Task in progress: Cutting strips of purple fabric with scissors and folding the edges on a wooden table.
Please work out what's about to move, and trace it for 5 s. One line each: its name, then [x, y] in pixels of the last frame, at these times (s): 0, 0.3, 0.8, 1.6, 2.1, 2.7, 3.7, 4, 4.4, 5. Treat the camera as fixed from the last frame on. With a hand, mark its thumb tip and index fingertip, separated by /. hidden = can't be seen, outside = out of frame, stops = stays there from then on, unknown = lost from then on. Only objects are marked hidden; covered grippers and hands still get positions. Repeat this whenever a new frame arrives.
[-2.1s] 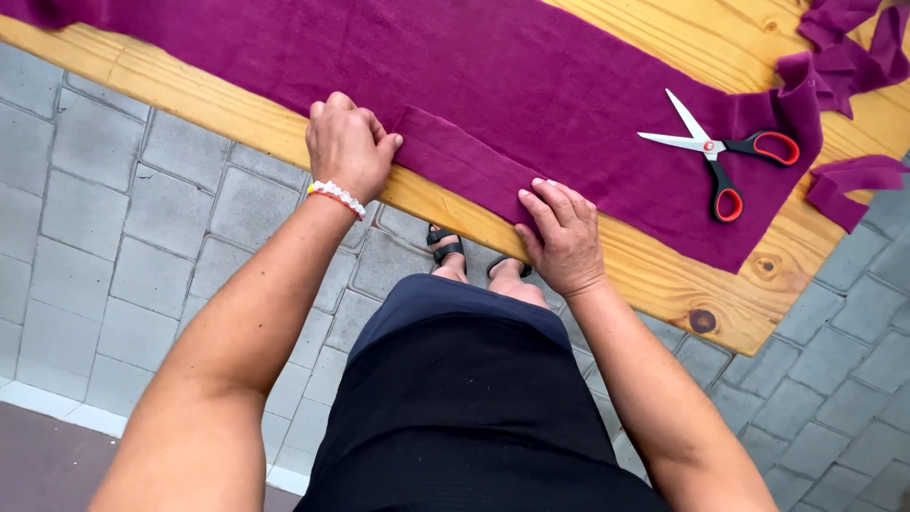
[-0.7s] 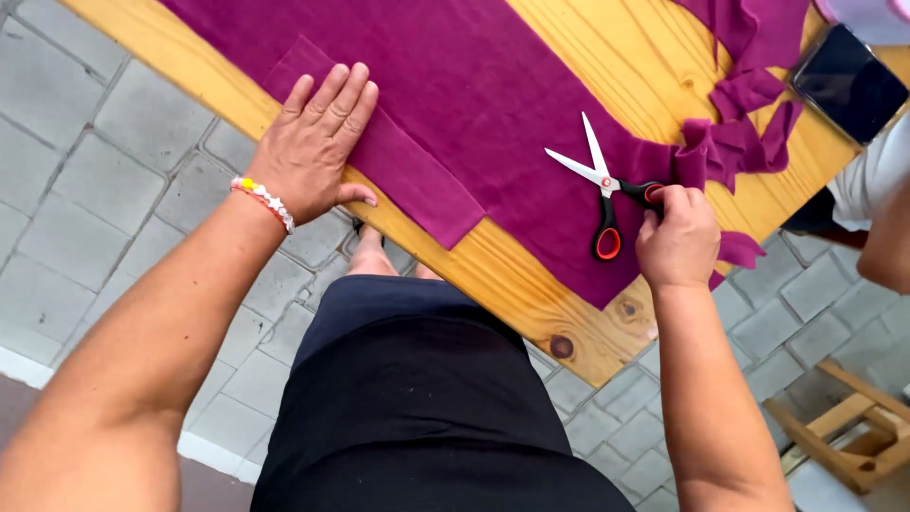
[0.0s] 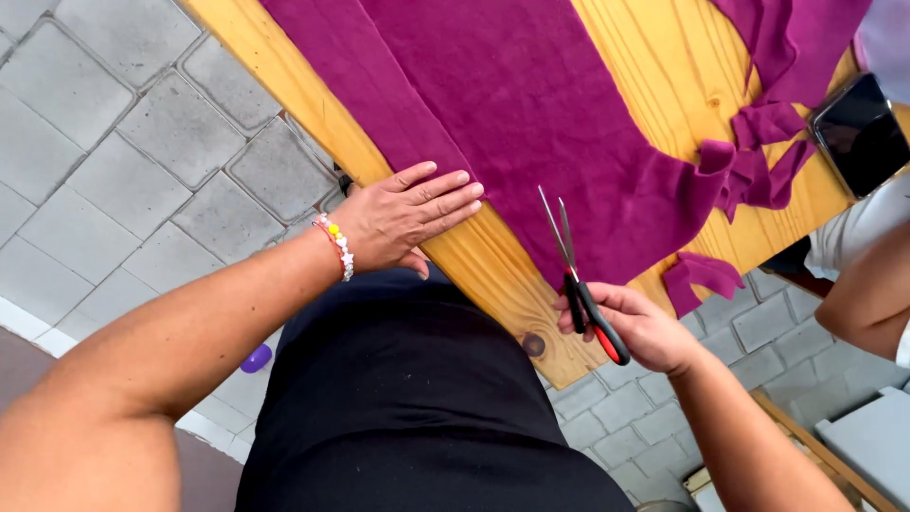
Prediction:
scissors with black and red handles: [573, 274] [534, 286] [532, 280] [520, 238] [514, 234] [509, 224] [502, 209] [496, 201] [490, 192] [482, 179]
left hand: [429, 288]/[479, 207] [441, 286]/[480, 207] [447, 285]/[479, 209] [447, 282]/[486, 222] stops
right hand: [586, 310]/[562, 307] [566, 335]/[538, 325] [543, 335]/[546, 325] [525, 291]/[541, 284] [517, 282]/[537, 284] [509, 273]/[531, 275] [501, 260]/[525, 261] [495, 254]/[525, 258] [492, 249]/[518, 252] [483, 238]/[510, 240]

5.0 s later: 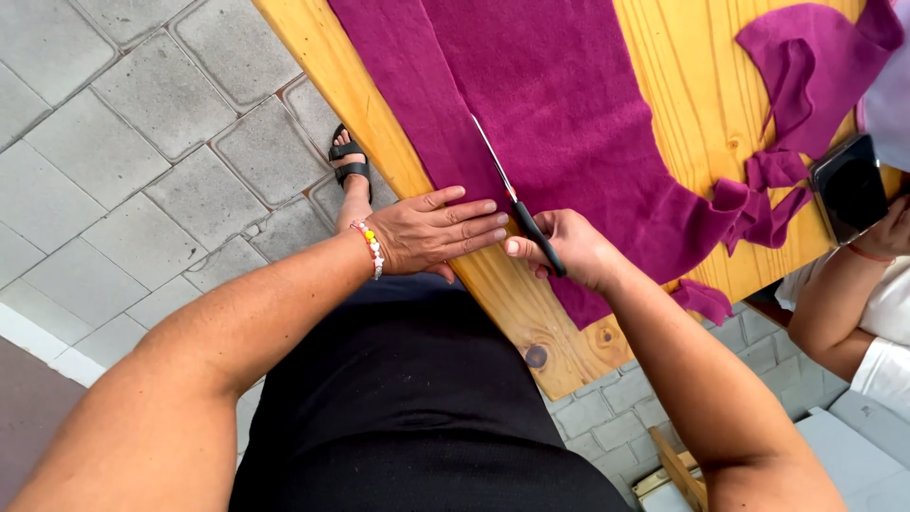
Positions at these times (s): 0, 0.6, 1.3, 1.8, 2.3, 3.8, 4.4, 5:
scissors with black and red handles: [513, 196] [507, 182] [500, 167] [499, 168] [493, 158] [478, 125] [469, 102] [462, 86]
left hand: [459, 289]/[502, 233] [458, 289]/[502, 232] [399, 198]/[405, 81] [422, 244]/[460, 149] stops
right hand: [500, 252]/[524, 256] [493, 238]/[519, 245] [491, 223]/[525, 231] [485, 224]/[512, 235] [480, 213]/[508, 225] [464, 180]/[492, 194] [451, 161]/[478, 175] [446, 145]/[476, 161]

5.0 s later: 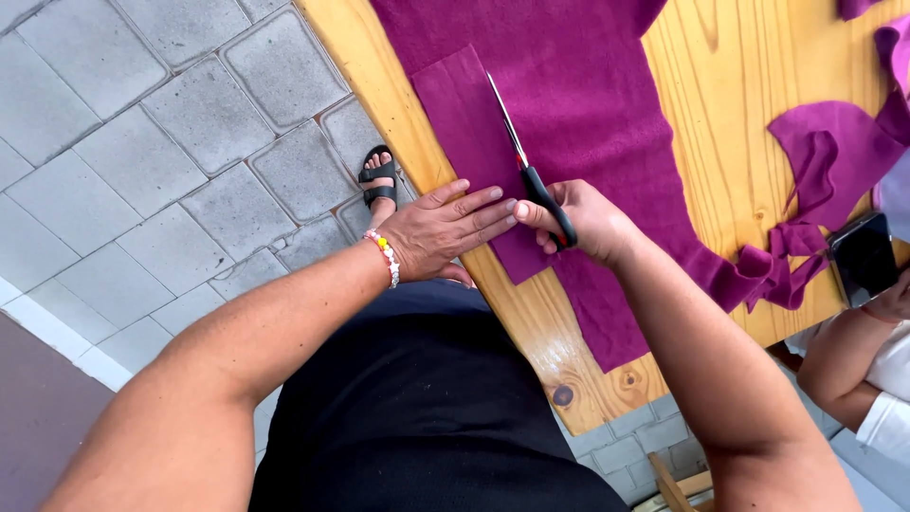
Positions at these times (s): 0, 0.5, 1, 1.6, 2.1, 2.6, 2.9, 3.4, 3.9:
scissors with black and red handles: [523, 161] [522, 155] [521, 156] [514, 144] [510, 134] [506, 123] [508, 122] [501, 112] [734, 162]
left hand: [476, 291]/[514, 219] [470, 297]/[513, 211] [473, 244]/[490, 123] stops
right hand: [505, 212]/[529, 225] [505, 208]/[527, 218] [506, 205]/[536, 223] [498, 195]/[526, 212] [494, 186]/[521, 201] [489, 174]/[517, 189] [490, 173]/[518, 188] [485, 167]/[516, 181] [681, 210]/[725, 219]

